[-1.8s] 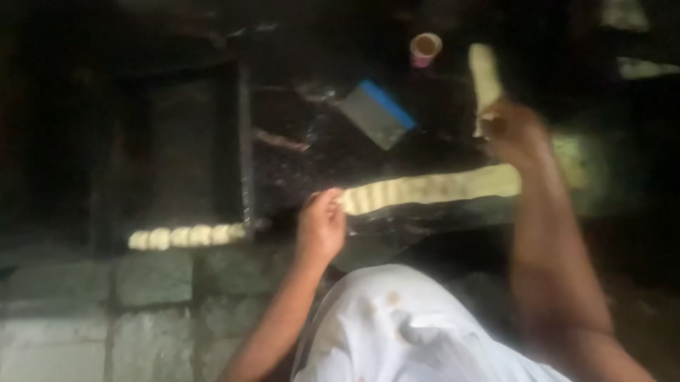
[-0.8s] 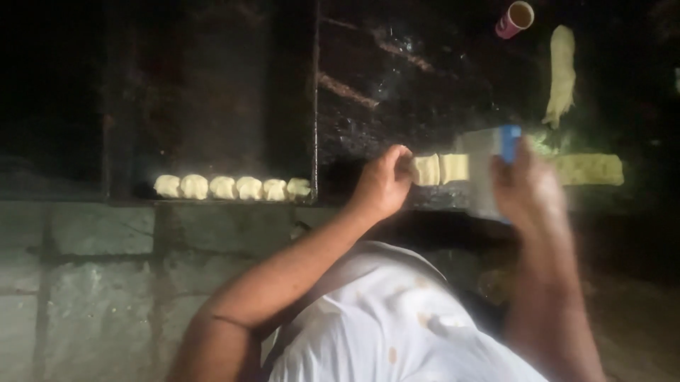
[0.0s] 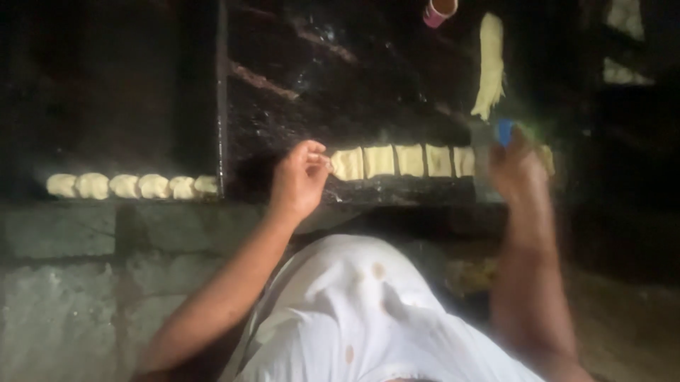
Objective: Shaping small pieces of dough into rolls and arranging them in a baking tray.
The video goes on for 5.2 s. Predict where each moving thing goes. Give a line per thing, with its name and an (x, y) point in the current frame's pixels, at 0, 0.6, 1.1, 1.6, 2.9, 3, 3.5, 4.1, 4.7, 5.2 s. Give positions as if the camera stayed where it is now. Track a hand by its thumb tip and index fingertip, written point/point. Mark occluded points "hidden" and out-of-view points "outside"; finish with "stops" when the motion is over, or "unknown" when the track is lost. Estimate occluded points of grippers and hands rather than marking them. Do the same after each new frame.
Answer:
dough scraper with blue handle: (491, 159) (634, 147) (420, 108) (334, 71) stops
piece of dough: (346, 164) (332, 169) (329, 167) (347, 172) (358, 166) (350, 157) (352, 162) (358, 165) (342, 164) (306, 178)
left hand: (328, 163)/(323, 150) (303, 166)/(302, 154) (319, 172)/(312, 151) (332, 175)/(328, 159) (359, 162)/(355, 133) (352, 168)/(349, 127) (349, 157)/(360, 148) (356, 179)/(350, 173) (343, 165)/(355, 158) (298, 172)/(282, 130)
right hand: (499, 146)/(516, 131) (642, 136)/(654, 137) (438, 98)/(454, 74) (361, 176)/(353, 162) (382, 181)/(377, 166) (371, 156)/(375, 144) (362, 187)/(365, 159) (370, 168)/(365, 153) (356, 183)/(354, 170) (324, 171)/(314, 156)

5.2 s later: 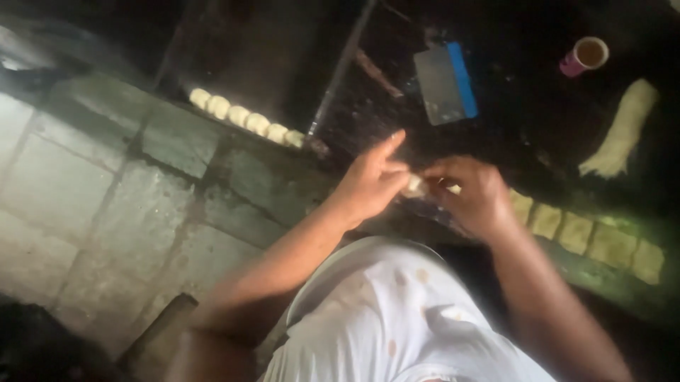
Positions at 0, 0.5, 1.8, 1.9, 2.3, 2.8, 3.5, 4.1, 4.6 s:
piece of dough: (414, 186) (411, 198) (212, 107) stops
piece of dough: (454, 189) (454, 189) (454, 189) (454, 189) (454, 189) (462, 163) (452, 169) (443, 176) (440, 182)
left hand: (404, 179)/(402, 135) (279, 157)/(274, 133) (177, 144)/(167, 141) (188, 135)/(181, 132) (267, 115)/(265, 109) (447, 177)/(448, 175) (439, 178)/(438, 165) (452, 193)/(450, 180) (435, 173)/(446, 177)
right hand: (428, 186)/(424, 169) (423, 199)/(424, 181) (243, 98)/(244, 91) (327, 88)/(329, 86) (480, 171)/(481, 167) (452, 208)/(454, 193) (617, 176)/(616, 166) (451, 173)/(450, 163) (443, 204)/(442, 193)

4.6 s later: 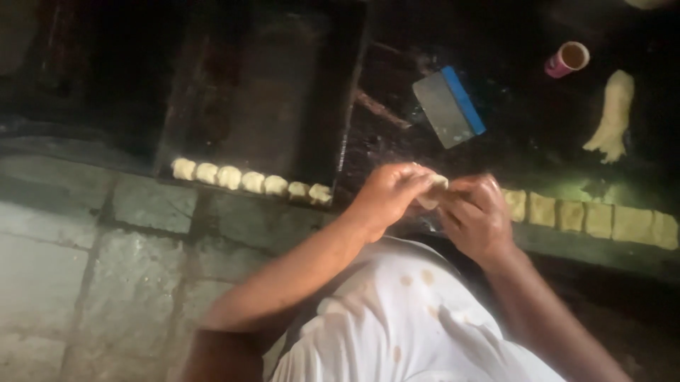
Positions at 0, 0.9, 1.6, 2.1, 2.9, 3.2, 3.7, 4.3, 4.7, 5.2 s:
piece of dough: (436, 188) (436, 182) (426, 196) (399, 213) (312, 175) (310, 171) (306, 161) stops
piece of dough: hidden hidden hidden hidden hidden hidden (468, 195) (458, 179) (393, 176) (397, 185)
left hand: (428, 179)/(439, 181) (429, 188)/(444, 177) (416, 180)/(405, 136) (287, 163)/(280, 139) (334, 174)/(337, 168) (299, 162)/(297, 167) (396, 186)/(397, 174) (435, 192)/(435, 196) (389, 182)/(395, 171) (392, 188)/(398, 177)
right hand: (442, 207)/(439, 197) (430, 221)/(443, 197) (432, 192)/(435, 173) (418, 208)/(412, 190) (472, 188)/(467, 181) (542, 189)/(534, 182) (483, 194)/(490, 181) (465, 196)/(471, 191) (585, 159)/(579, 155) (599, 153)/(597, 152)

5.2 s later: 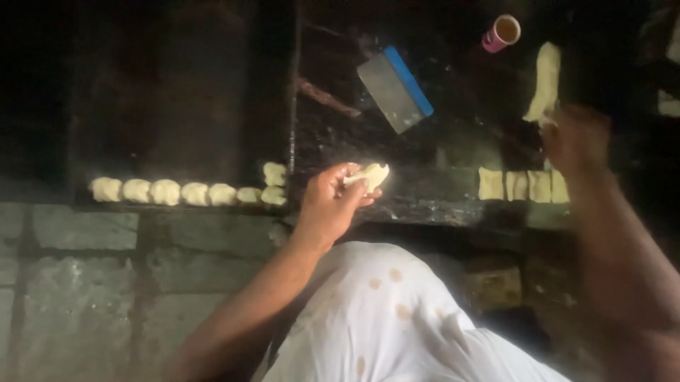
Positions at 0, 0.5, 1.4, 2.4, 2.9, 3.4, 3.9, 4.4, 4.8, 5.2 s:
piece of dough: (368, 176) (367, 161) (388, 176) (372, 173) (370, 192) (374, 187) (374, 187) (374, 187) (372, 203) (252, 177)
left hand: (364, 182)/(368, 169) (374, 169)/(374, 151) (383, 171)/(389, 168) (374, 181)/(384, 170) (356, 176)/(347, 141) (224, 172)/(222, 152) (167, 174)/(166, 159) (174, 170)/(166, 151) (186, 177)/(177, 159) (231, 166)/(224, 144)
right hand: (551, 124)/(550, 122) (452, 177)/(449, 165) (396, 197)/(391, 183) (385, 206)/(390, 191) (381, 188)/(378, 170) (454, 129)/(455, 122) (505, 126)/(490, 119) (464, 169)/(458, 140) (379, 213)/(381, 189) (269, 185)/(271, 160)

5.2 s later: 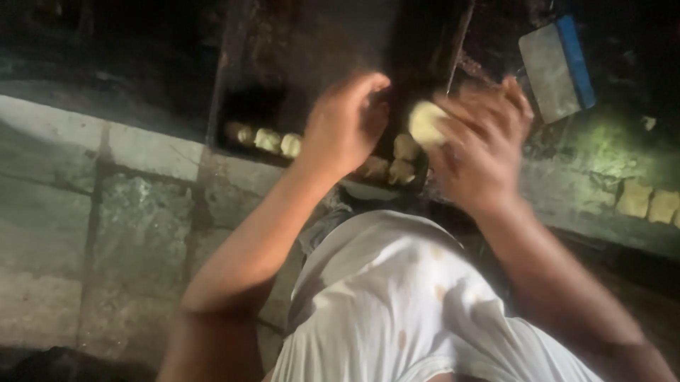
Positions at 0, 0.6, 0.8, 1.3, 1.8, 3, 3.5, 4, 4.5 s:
piece of dough: (427, 123) (389, 103) (381, 104) (392, 101) (409, 95) stops
piece of dough: (634, 198) (634, 198) (634, 198) (605, 189) (511, 146) (499, 153) (502, 148) (527, 160) (543, 158)
left hand: (385, 109)/(387, 84) (389, 99)/(391, 91) (373, 95)/(382, 82) (424, 81)/(421, 61) (496, 155)/(496, 143) (476, 152)/(478, 134) (500, 163)/(499, 165) (508, 151)/(508, 145) (528, 177)/(530, 128)
right hand: (421, 137)/(435, 111) (527, 180)/(523, 172) (550, 187)/(545, 179) (611, 194)/(622, 182) (583, 165)/(579, 155) (498, 151)/(527, 136) (503, 157)/(507, 146) (515, 174)/(522, 165) (528, 159)/(543, 152)

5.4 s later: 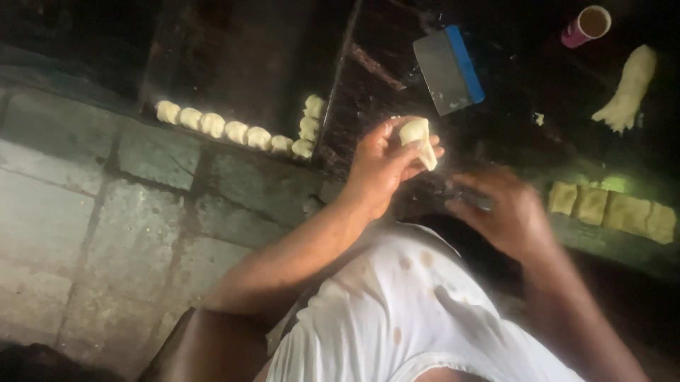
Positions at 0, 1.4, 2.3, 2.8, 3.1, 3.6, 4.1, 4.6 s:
piece of dough: (419, 141) (426, 147) (431, 169) (342, 110) (350, 110) (347, 98) (343, 84) (343, 84)
piece of dough: (562, 197) (562, 197) (562, 197) (562, 197) (562, 197) (562, 197) (602, 213) (486, 157)
left hand: (420, 142)/(420, 123) (429, 163)/(434, 133) (299, 122)/(299, 98) (315, 114)/(310, 90) (351, 113)/(356, 92) (344, 87)/(350, 77) (432, 132)/(435, 109) (463, 165)/(469, 155)
right hand: (454, 197)/(452, 179) (445, 179)/(442, 174) (434, 167)/(437, 159) (359, 118)/(365, 103) (438, 139)/(429, 132) (535, 190)/(536, 190) (584, 215)/(596, 199) (577, 163)/(569, 161)

